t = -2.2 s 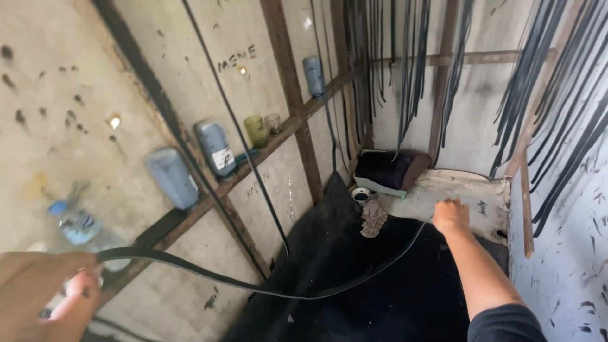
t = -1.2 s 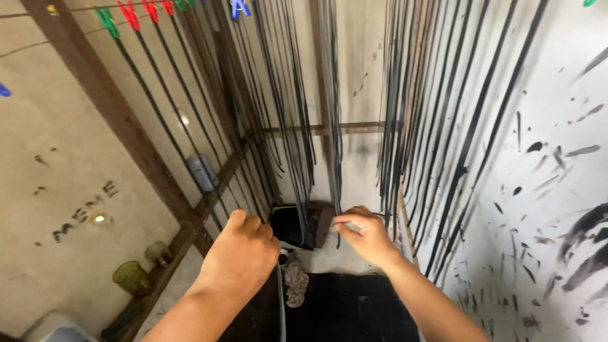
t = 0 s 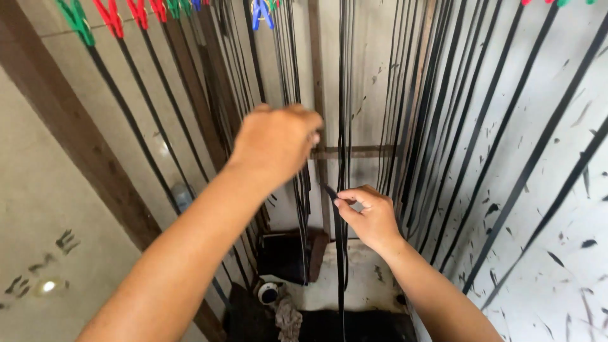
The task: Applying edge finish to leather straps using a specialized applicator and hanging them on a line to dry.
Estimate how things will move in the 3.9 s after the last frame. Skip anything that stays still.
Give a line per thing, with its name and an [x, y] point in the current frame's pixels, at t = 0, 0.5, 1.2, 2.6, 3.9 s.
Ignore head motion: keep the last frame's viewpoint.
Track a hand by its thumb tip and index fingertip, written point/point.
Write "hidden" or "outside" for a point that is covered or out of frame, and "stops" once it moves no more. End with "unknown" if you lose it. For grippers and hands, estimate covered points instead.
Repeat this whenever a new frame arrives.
black leather strap: [342, 271] [323, 221] [317, 201] [314, 144] [310, 138]
left hand: [311, 139]/[314, 136] [285, 25]/[245, 10] [265, 26]/outside [247, 5]/outside outside
right hand: [337, 202]/[338, 198] [325, 175]/[324, 171] [312, 156]/[310, 152] [305, 56]/[302, 49] [300, 47]/[294, 42]

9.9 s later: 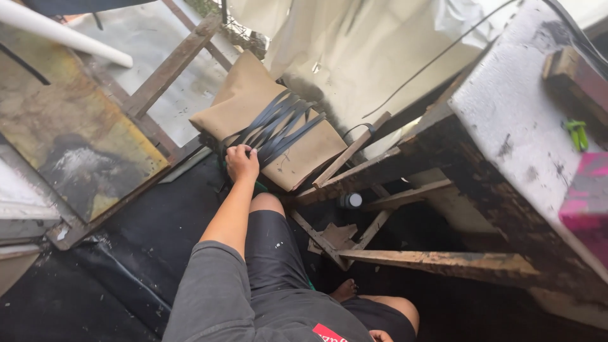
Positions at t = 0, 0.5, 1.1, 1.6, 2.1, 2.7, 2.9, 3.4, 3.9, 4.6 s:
black leather strap: hidden hidden [266, 148] [288, 207] [313, 240] [301, 234] [309, 245] [389, 218] [490, 251] [467, 277]
left hand: [253, 150]/[251, 152] [245, 145]/[242, 144] [257, 168]/[259, 162] [289, 215]/[296, 213] [270, 173]/[274, 158] [234, 165]/[233, 140] [245, 167]/[238, 140] [522, 101]/[505, 62] outside [505, 76]/[484, 30]
right hand: [371, 329]/[370, 330] [360, 330]/[357, 327] [343, 297]/[341, 294] [306, 268]/[304, 280] [356, 305]/[350, 316] [366, 310]/[363, 297] [362, 309]/[358, 295] [359, 318]/[352, 300] outside outside

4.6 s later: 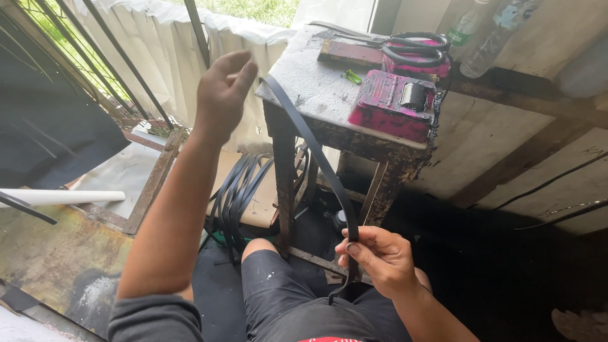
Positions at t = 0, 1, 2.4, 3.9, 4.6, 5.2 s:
black leather strap: [333, 181] [278, 217] [306, 232] [340, 178] [333, 170] [321, 169]
left hand: [253, 64]/[248, 51] [194, 158]/[196, 159] [295, 204]/[283, 175] [284, 89]/[272, 79] [334, 202]/[328, 172] [322, 193]/[314, 166]
right hand: [349, 249]/[345, 233] [383, 290]/[374, 278] [321, 287]/[310, 286] [363, 266]/[365, 277] [416, 179]/[415, 179] [436, 52]/[421, 44]

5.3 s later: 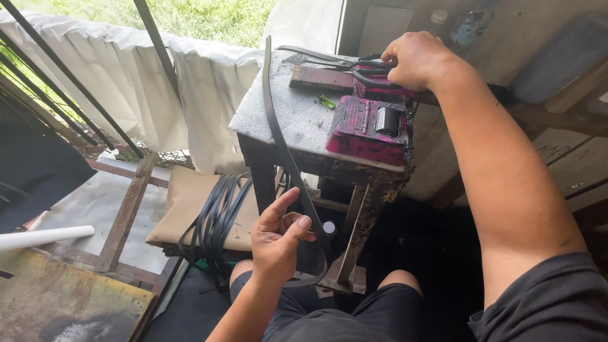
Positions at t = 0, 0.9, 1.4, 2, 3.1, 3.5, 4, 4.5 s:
black leather strap: [301, 195] [318, 202] [321, 203] [319, 205] [324, 199] [321, 189] [306, 172] [301, 180]
large black scissors: [361, 66] [361, 260] [355, 280] [355, 286] [354, 275] [364, 265] [365, 263] [357, 259]
left hand: [306, 220]/[296, 192] [320, 226]/[310, 194] [328, 230]/[316, 204] [328, 233]/[317, 208] [337, 249]/[330, 224] [330, 234]/[321, 206] [301, 190]/[289, 168] [306, 205]/[293, 201]
right hand: [401, 71]/[384, 60] [352, 292]/[348, 267] [349, 300]/[334, 274] [343, 301]/[344, 286] [343, 290]/[338, 272] [335, 286]/[344, 269] [337, 281]/[344, 271] [334, 279]/[338, 269]

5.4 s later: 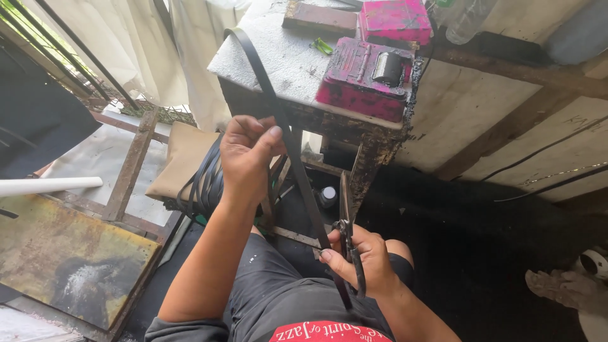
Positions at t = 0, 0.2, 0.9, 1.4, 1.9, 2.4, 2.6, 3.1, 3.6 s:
black leather strap: [285, 133] [285, 131] [293, 137] [272, 116] [246, 116] [238, 108] [231, 112] [268, 247] [293, 266]
large black scissors: [348, 233] [348, 232] [352, 221] [348, 231] [502, 49] [371, 8] [369, 14] stops
left hand: [276, 132]/[260, 133] [278, 137]/[264, 137] [310, 193]/[305, 177] [288, 160]/[278, 137] [264, 171]/[247, 133] [251, 176]/[239, 144] [235, 174]/[227, 145] [237, 263]/[259, 247] [273, 265]/[293, 243]
right hand: [324, 252]/[328, 241] [326, 246]/[331, 238] [323, 238]/[330, 227] [322, 250]/[326, 237] [462, 79]/[495, 77] [384, 17]/[381, 3] outside [284, 254]/[270, 240] [319, 278]/[327, 290]

